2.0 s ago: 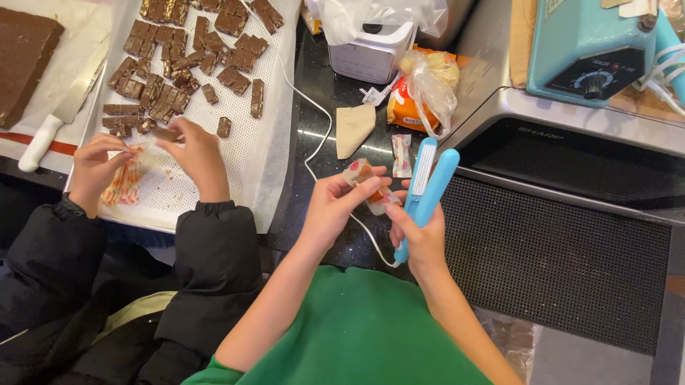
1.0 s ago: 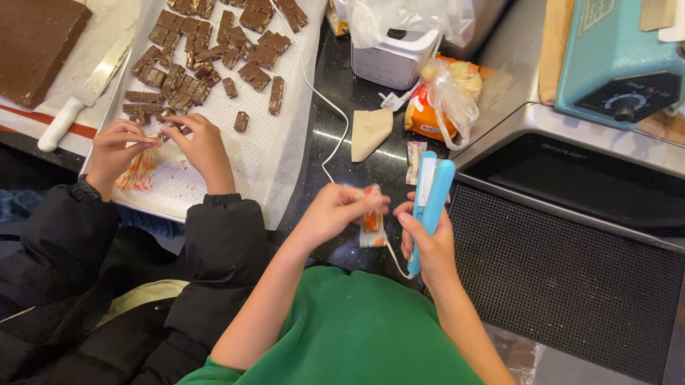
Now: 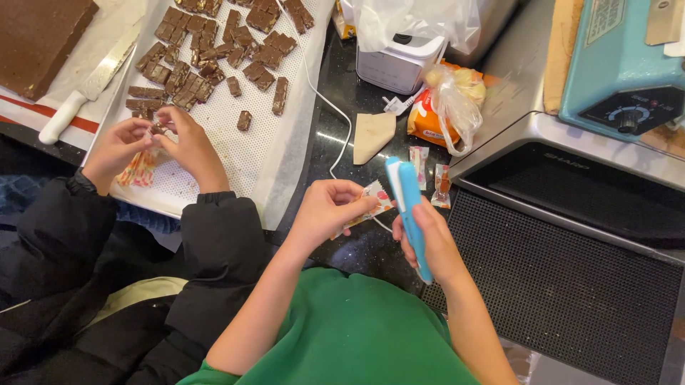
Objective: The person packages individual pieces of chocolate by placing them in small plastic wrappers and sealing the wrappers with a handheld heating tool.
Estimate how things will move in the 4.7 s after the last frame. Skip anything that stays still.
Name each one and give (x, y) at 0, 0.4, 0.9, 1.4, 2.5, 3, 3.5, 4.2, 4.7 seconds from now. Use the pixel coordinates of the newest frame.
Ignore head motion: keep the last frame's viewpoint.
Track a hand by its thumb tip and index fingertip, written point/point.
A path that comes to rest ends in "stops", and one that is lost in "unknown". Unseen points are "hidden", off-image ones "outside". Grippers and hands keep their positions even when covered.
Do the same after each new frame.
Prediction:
light blue handheld heat sealer: (409, 216) (397, 219) (414, 213) (409, 219) (385, 217) (347, 231) (350, 225) (383, 219) (403, 227)
chocolate in patterned wrapper: (366, 207) (367, 209) (373, 190) (367, 196) (340, 206) (308, 247) (312, 246) (340, 217) (360, 219)
left hand: (376, 206)/(371, 206) (375, 211)/(374, 207) (354, 195)/(358, 178) (349, 198)/(352, 184) (326, 202)/(329, 185) (334, 216)/(336, 218) (342, 212)/(343, 212) (342, 219)/(342, 200) (367, 222)/(371, 214)
right hand: (416, 205)/(390, 205) (394, 206)/(381, 216) (416, 193)/(410, 210) (411, 199)/(405, 214) (384, 199)/(372, 209) (346, 234)/(344, 237) (353, 229)/(353, 237) (378, 206)/(374, 220) (403, 206)/(389, 219)

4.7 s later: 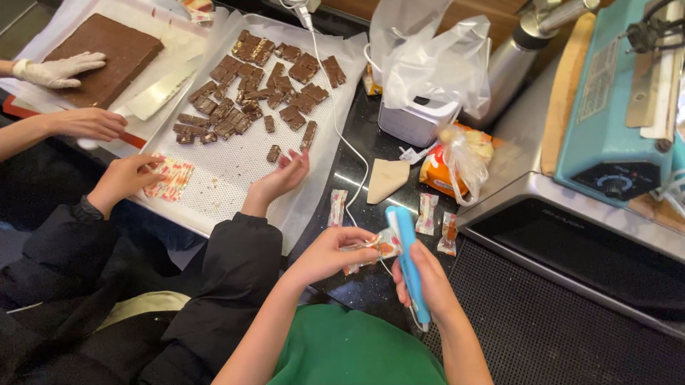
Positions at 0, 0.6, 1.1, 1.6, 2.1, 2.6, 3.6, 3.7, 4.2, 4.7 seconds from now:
light blue handheld heat sealer: (410, 264) (432, 280) (416, 279) (428, 251) (437, 242) (414, 262) (410, 264) (415, 262) (411, 259) (418, 254)
chocolate in patterned wrapper: (371, 250) (438, 212) stops
chocolate in patterned wrapper: (337, 207) (337, 207) (339, 216) (396, 235) (385, 272) (371, 258) (371, 256) (374, 250) (369, 247) (383, 243)
left hand: (378, 254)/(382, 248) (366, 221)/(353, 194) (337, 220)/(342, 214) (405, 242)/(406, 229) (400, 266)/(400, 268) (384, 249)/(383, 254) (380, 256)/(380, 237) (374, 254)/(375, 231) (370, 253)/(369, 231) (376, 247)/(371, 228)
right hand: (412, 244)/(398, 256) (440, 269)/(420, 267) (420, 264)/(403, 263) (387, 258)/(410, 238) (401, 248)/(420, 228) (423, 249)/(397, 246) (410, 250)/(397, 260) (415, 246)/(401, 257) (412, 241)/(398, 252) (420, 237)/(402, 245)

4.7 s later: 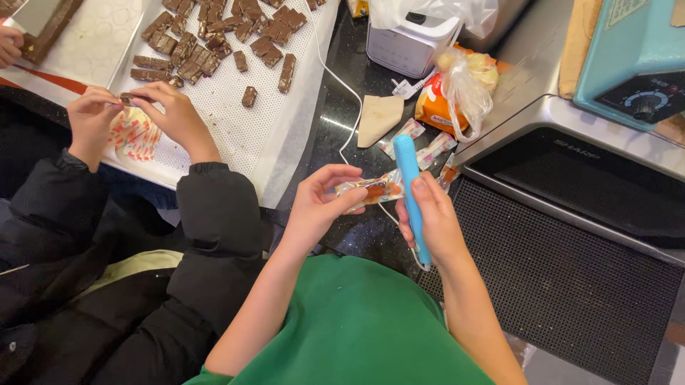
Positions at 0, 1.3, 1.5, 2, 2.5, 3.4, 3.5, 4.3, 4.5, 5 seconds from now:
light blue handheld heat sealer: (413, 198) (412, 214) (408, 218) (431, 239) (445, 229) (448, 254) (448, 268) (515, 277) (500, 269) (507, 286)
chocolate in patterned wrapper: (435, 151) (435, 151) (435, 151) (435, 151) (448, 176) (477, 230) (520, 292) hidden hidden hidden
chocolate in patterned wrapper: (405, 135) (405, 135) (405, 135) hidden hidden (479, 231) (523, 294) hidden hidden hidden
chocolate in patterned wrapper: (447, 174) (447, 174) (447, 174) (447, 174) (460, 193) (488, 234) (534, 298) hidden hidden hidden
chocolate in patterned wrapper: (371, 189) (353, 194) (354, 199) (421, 137) (412, 135) (479, 231) (523, 294) hidden hidden hidden
left hand: (366, 193)/(360, 172) (359, 202)/(350, 164) (362, 206)/(354, 162) (425, 149)/(416, 124) (451, 171)/(435, 128) (469, 260)/(481, 234) (515, 316)/(538, 290) (455, 237)/(466, 255) (455, 320)/(465, 296) (458, 318)/(465, 301)
right hand: (415, 179)/(396, 188) (421, 194)/(391, 205) (418, 199)/(389, 209) (445, 234)/(417, 225) (453, 226)/(430, 218) (447, 284)/(441, 244) (445, 299)/(446, 251) (505, 289)/(511, 274) (494, 294)/(515, 279) (527, 314)/(510, 270)

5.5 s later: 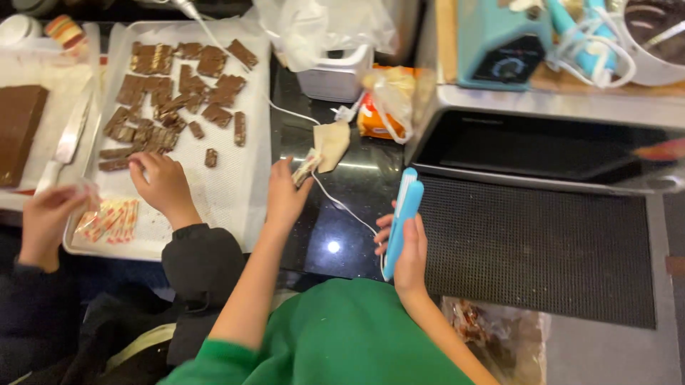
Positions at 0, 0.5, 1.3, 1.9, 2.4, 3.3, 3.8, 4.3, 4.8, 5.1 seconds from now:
light blue handheld heat sealer: (401, 221) (394, 213) (380, 195) (375, 192) (383, 182) (373, 192) (393, 177) (387, 168) (369, 187) (358, 202)
chocolate in patterned wrapper: (306, 167) (312, 176) (325, 197) (325, 188) (337, 176) (320, 178) (321, 185) (323, 194) (315, 194) (315, 191)
left hand: (311, 180)/(291, 158) (323, 194)/(328, 186) (328, 177)/(335, 176) (327, 173)/(312, 147) (338, 169)/(326, 143) (337, 185)/(341, 168) (337, 180)/(338, 198) (340, 185)/(341, 187) (333, 186)/(334, 193) (328, 191)/(328, 198)
right hand: (411, 218)/(393, 205) (392, 204)/(384, 201) (349, 209)/(363, 187) (346, 208)/(359, 184) (348, 200)/(364, 178) (343, 202)/(348, 184) (357, 189)/(375, 168) (347, 184)/(365, 158) (354, 185)/(353, 179) (353, 187)/(342, 200)

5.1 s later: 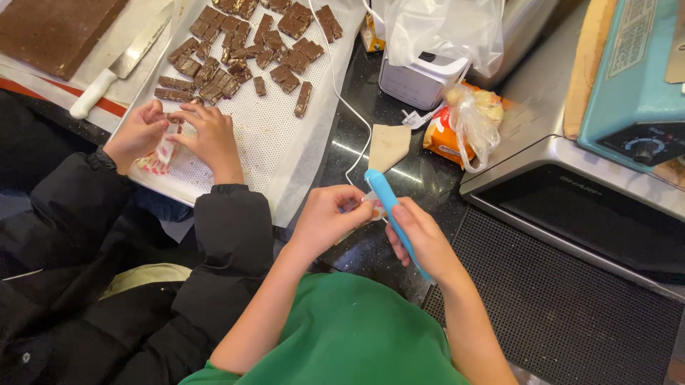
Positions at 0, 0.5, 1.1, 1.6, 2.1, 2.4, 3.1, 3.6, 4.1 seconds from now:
light blue handheld heat sealer: (396, 222) (403, 214) (394, 203) (397, 202) (394, 207) (394, 209) (394, 217) (396, 224) (409, 229)
chocolate in patterned wrapper: (370, 211) (362, 201) (350, 186) (348, 184) (350, 193) (349, 194) (351, 200) (353, 212) (346, 205)
left hand: (370, 204)/(367, 211) (365, 206)/(361, 183) (340, 197)/(333, 178) (338, 196)/(333, 175) (343, 202)/(338, 180) (347, 204)/(344, 182) (364, 208)/(360, 187) (362, 219)/(360, 202) (355, 206)/(354, 192)
right hand: (395, 207)/(378, 215) (403, 194)/(387, 206) (397, 179)/(385, 192) (405, 176)/(383, 205) (396, 186)/(382, 196) (398, 188)/(383, 200) (397, 197)/(382, 207) (394, 207)/(382, 216) (419, 211)/(391, 216)

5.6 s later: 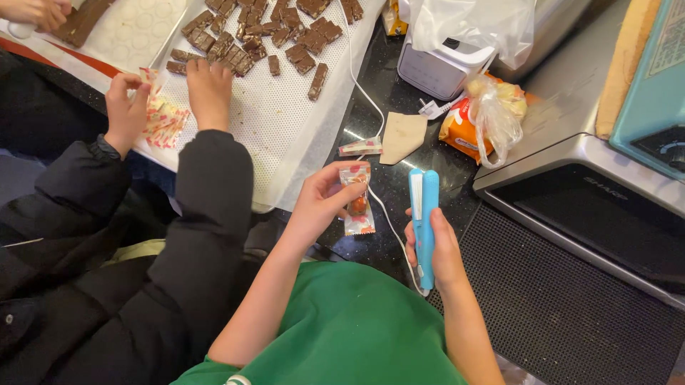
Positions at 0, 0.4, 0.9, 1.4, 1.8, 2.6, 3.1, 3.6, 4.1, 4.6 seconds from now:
light blue handheld heat sealer: (424, 228) (425, 231) (427, 233) (433, 218) (444, 203) (421, 213) (419, 209) (429, 200) (420, 207) (402, 224)
chocolate in patterned wrapper: (356, 199) (368, 198) (421, 164) stops
chocolate in patterned wrapper: (361, 148) (361, 148) (371, 148) (393, 186) (423, 205) (403, 213) (402, 210) (383, 209) (371, 197) (378, 201)
left hand: (368, 186)/(366, 164) (377, 189)/(372, 164) (356, 156)/(359, 144) (369, 184)/(370, 150) (391, 191)/(394, 170) (387, 178)/(394, 178) (373, 175)/(373, 136) (388, 197)/(389, 195) (374, 188)/(375, 197) (376, 196)/(378, 205)
right hand: (437, 209)/(407, 215) (440, 213)/(408, 216) (440, 216)/(410, 217) (435, 203)/(420, 196) (408, 204)/(420, 185) (395, 211)/(406, 192) (381, 216)/(402, 192) (395, 203)/(416, 182) (429, 193)/(398, 189) (398, 204)/(385, 209)

